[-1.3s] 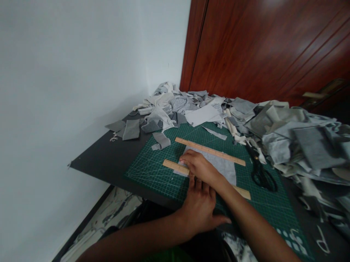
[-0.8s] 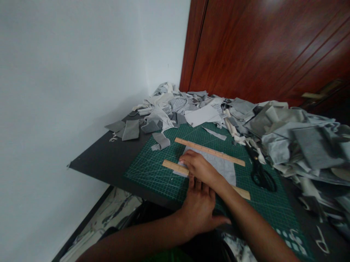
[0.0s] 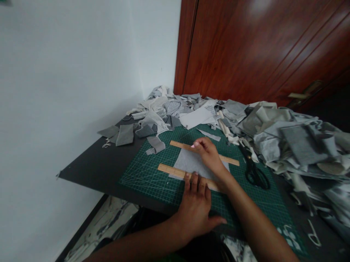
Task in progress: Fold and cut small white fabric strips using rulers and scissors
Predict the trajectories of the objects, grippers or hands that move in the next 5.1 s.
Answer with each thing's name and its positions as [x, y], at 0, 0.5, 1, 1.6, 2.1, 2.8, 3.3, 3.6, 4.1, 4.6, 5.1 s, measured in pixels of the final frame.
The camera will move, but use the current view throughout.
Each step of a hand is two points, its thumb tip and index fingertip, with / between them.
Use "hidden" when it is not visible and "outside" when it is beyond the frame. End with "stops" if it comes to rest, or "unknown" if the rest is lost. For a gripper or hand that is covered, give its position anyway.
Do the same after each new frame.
small pink tailor's chalk: [193, 146] [209, 148] [210, 151] [210, 151] [185, 157] [189, 153] hidden hidden hidden hidden hidden
right hand: [195, 143]/[194, 147] [201, 148]/[201, 150] [204, 153]/[203, 153] [204, 153]/[203, 152] [185, 157]/[180, 157] [190, 153]/[185, 151] [196, 151]/[194, 151] stops

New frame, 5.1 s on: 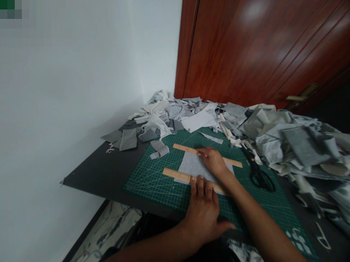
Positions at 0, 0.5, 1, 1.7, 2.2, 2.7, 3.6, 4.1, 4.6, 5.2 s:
small pink tailor's chalk: hidden hidden hidden hidden [202, 147] [196, 153] [179, 182] [173, 172] [167, 162] hidden
right hand: [201, 153]/[196, 152] [201, 153]/[196, 152] [201, 153]/[196, 152] [200, 153]/[195, 151] [201, 147]/[199, 151] [195, 149]/[194, 146] [180, 186]/[177, 185] unknown

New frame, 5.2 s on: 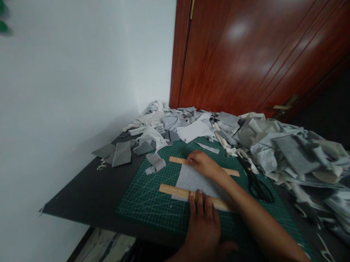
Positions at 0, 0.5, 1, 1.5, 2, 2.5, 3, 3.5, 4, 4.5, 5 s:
right hand: [192, 160]/[189, 164] [191, 164]/[194, 162] [195, 161]/[195, 162] stops

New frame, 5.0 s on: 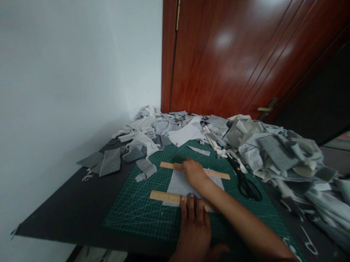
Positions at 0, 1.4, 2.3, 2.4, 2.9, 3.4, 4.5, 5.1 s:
small pink tailor's chalk: hidden hidden hidden hidden hidden hidden [225, 166] [222, 178]
left hand: [227, 246]/[205, 207] [224, 241]/[202, 205] [221, 245]/[205, 203] [220, 242]/[205, 204] [198, 177]/[201, 176] [206, 170]/[209, 173] stops
right hand: [187, 167]/[184, 169] [177, 172]/[169, 173] [209, 210]/[207, 203] [209, 210]/[207, 203] [209, 213]/[206, 202] [210, 213]/[207, 203] [223, 168]/[224, 169] [222, 179]/[219, 179]

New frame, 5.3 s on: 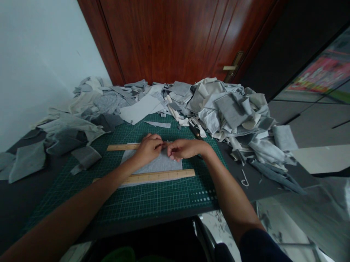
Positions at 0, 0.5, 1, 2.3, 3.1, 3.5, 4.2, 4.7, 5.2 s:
small pink tailor's chalk: [171, 156] [171, 171] [170, 171] [179, 144] [181, 165] [180, 166] hidden hidden hidden
left hand: [161, 145]/[163, 149] [163, 145]/[165, 148] [160, 150]/[165, 141] [164, 175]/[163, 164] [165, 176]/[163, 164] [165, 176]/[164, 164] [165, 178]/[163, 164] [164, 177]/[170, 153] [164, 178]/[169, 154]
right hand: [172, 161]/[171, 160] [172, 175]/[173, 169] [172, 174]/[172, 170] [178, 146]/[183, 149] [181, 169]/[182, 160] [181, 170]/[181, 161] [179, 150]/[181, 151] [185, 147]/[185, 143] [186, 148]/[185, 143]

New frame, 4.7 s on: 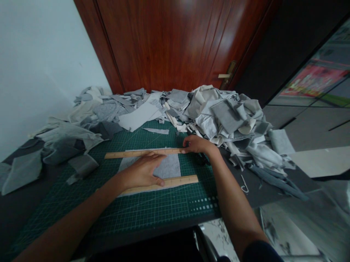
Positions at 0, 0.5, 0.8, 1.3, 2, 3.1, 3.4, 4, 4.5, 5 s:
left hand: [163, 184]/[168, 159] [163, 186]/[168, 161] [163, 186]/[169, 161] [163, 184]/[168, 162] [162, 182]/[166, 153] stops

